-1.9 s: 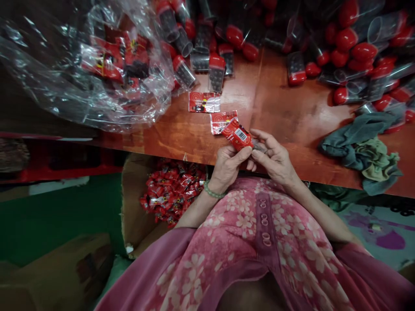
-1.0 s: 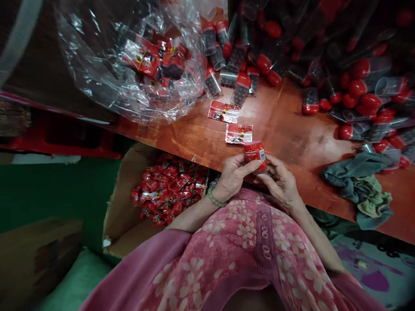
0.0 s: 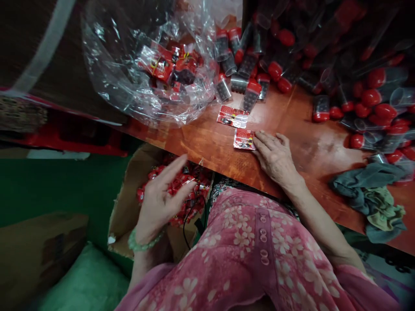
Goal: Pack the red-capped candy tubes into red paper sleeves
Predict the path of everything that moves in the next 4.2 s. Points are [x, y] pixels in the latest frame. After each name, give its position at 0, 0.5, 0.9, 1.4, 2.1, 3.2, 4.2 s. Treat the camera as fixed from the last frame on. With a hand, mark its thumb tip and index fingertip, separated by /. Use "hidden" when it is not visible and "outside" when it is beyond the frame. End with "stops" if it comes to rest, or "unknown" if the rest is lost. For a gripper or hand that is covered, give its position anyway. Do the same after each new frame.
red-capped candy tube: [321, 108] [321, 108] [321, 108] [318, 103] [312, 141] [277, 172] [271, 169]
red printed sleeve: [244, 139] [244, 139] [249, 134] [251, 139] [253, 141] [250, 171] [254, 170]
left hand: [194, 188]/[188, 165] [265, 175]/[260, 167] [244, 150]/[256, 144] [259, 151]/[252, 146] [260, 154]/[253, 153] [263, 178]/[262, 174] [266, 175]/[265, 172]
right hand: [254, 149]/[249, 139] [254, 151]/[249, 144] [257, 153]/[250, 148] [302, 105]/[319, 96] [307, 143]/[313, 136] [276, 175]/[270, 173] [270, 172]/[265, 169]

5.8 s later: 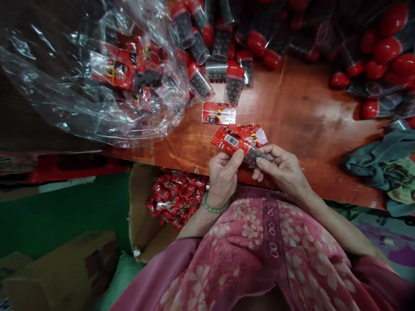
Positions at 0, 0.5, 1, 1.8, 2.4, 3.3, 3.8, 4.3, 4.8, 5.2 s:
red-capped candy tube: [254, 155] [255, 153] [246, 158] [200, 186] hidden hidden hidden hidden hidden hidden
red printed sleeve: [231, 143] [234, 145] [230, 150] [193, 185] hidden hidden hidden hidden hidden hidden
red-capped candy tube: [379, 109] [379, 109] [379, 109] [379, 109] [379, 109] [373, 110] [342, 108] [308, 129] [280, 149] [274, 151]
red printed sleeve: [250, 136] [250, 136] [250, 136] [250, 136] [248, 134] [244, 131] [244, 132] [245, 134] [248, 151] [246, 156]
left hand: [244, 151]/[243, 152] [249, 151]/[246, 153] [236, 151]/[241, 154] [205, 187]/[210, 181] [249, 160]/[254, 140] [240, 141]/[243, 136] [242, 138]/[242, 137] [246, 145]/[244, 144] [251, 153]/[249, 153] [260, 165]/[256, 151]
right hand: [254, 160]/[254, 157] [250, 161]/[252, 155] [245, 174]/[247, 152] [238, 195]/[233, 178] [264, 145]/[253, 142] [388, 105]/[379, 93] [330, 121]/[328, 114] [308, 135]/[316, 121] [281, 157]/[278, 149] [277, 155]/[274, 146]

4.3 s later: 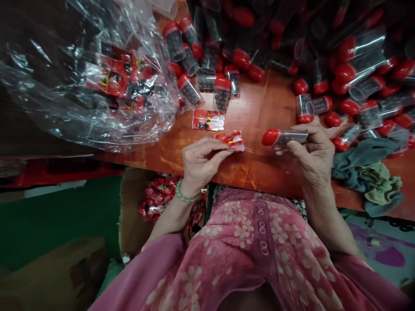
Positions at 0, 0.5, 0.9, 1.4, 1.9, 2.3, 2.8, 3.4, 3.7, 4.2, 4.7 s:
red-capped candy tube: [284, 137] [259, 156] [255, 157] [249, 164] [249, 166] [252, 159] [244, 159] [242, 155] [243, 160] [179, 191] hidden
red printed sleeve: [230, 141] [232, 157] [231, 161] [235, 168] [240, 167] [229, 158] [224, 150] [226, 149] [233, 156] [175, 191] hidden
left hand: [232, 151]/[230, 150] [236, 159]/[234, 158] [244, 170]/[241, 156] [247, 174]/[246, 171] [249, 173]/[247, 167] [232, 173]/[227, 143] [239, 159]/[237, 158] [235, 152]/[243, 155] [243, 161]/[244, 169] [188, 196]/[188, 187] [224, 165]/[224, 147]
right hand: [285, 142]/[292, 130] [262, 162]/[259, 155] [259, 161]/[256, 152] [251, 169]/[248, 162] [252, 173]/[245, 167] [252, 163]/[255, 156] [245, 170]/[242, 162] [243, 169]/[246, 156] [238, 174]/[252, 162] [229, 176]/[230, 164] [237, 151]/[231, 150]

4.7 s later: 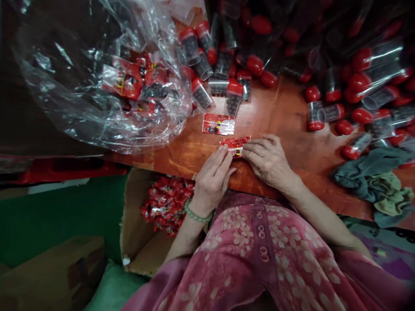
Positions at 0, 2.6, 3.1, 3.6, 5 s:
red-capped candy tube: [331, 113] [273, 148] [268, 154] [263, 157] [251, 182]
red printed sleeve: [235, 146] [242, 158] [241, 160] [240, 165] [241, 189]
left hand: [233, 169]/[235, 152] [248, 160]/[241, 159] [251, 165]/[247, 163] [254, 169]/[255, 168] [254, 191]/[252, 188]
right hand: [246, 155]/[240, 154] [278, 154]/[285, 141] [271, 156]/[273, 145] [264, 160]/[265, 152] [250, 185]/[253, 177]

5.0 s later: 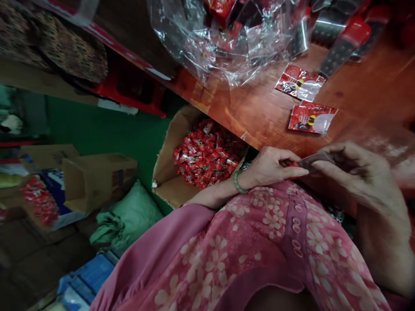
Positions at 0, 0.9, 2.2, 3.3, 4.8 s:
red-capped candy tube: [314, 161] [271, 175] hidden hidden hidden
red printed sleeve: [294, 164] [261, 183] hidden hidden hidden
left hand: [314, 172]/[302, 170] [273, 184]/[267, 184] unknown
right hand: [311, 163]/[314, 158] [268, 174]/[270, 168] [393, 205]/[396, 186] outside [380, 177]/[362, 161]

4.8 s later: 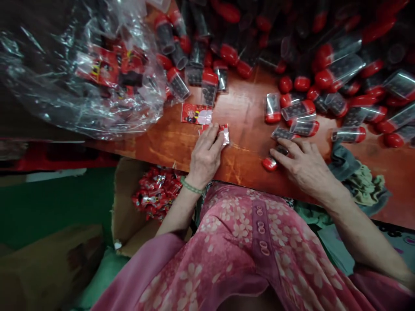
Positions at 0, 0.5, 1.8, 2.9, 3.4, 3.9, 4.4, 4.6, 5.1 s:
red-capped candy tube: [276, 159] [254, 143] [237, 135] [247, 146] [244, 161] [244, 163] [242, 165] [242, 166] [235, 164]
red printed sleeve: [219, 134] [215, 134] [206, 140] [218, 159] [215, 163] [218, 166] [222, 167] [227, 167] [221, 167]
left hand: [222, 145]/[225, 134] [216, 141]/[219, 139] [212, 145]/[214, 142] [225, 166]/[219, 165] [225, 168]/[221, 166] [230, 170]/[227, 167] [235, 174]/[234, 167] [238, 172]/[234, 169] [231, 172]/[231, 169]
right hand: [283, 161]/[269, 153] [254, 152]/[249, 141] [207, 146]/[224, 143] [227, 162]/[239, 150] [238, 168]/[246, 165] [244, 168]/[240, 168] [246, 170]/[245, 170] [244, 170]/[244, 166] [233, 169]/[229, 169]

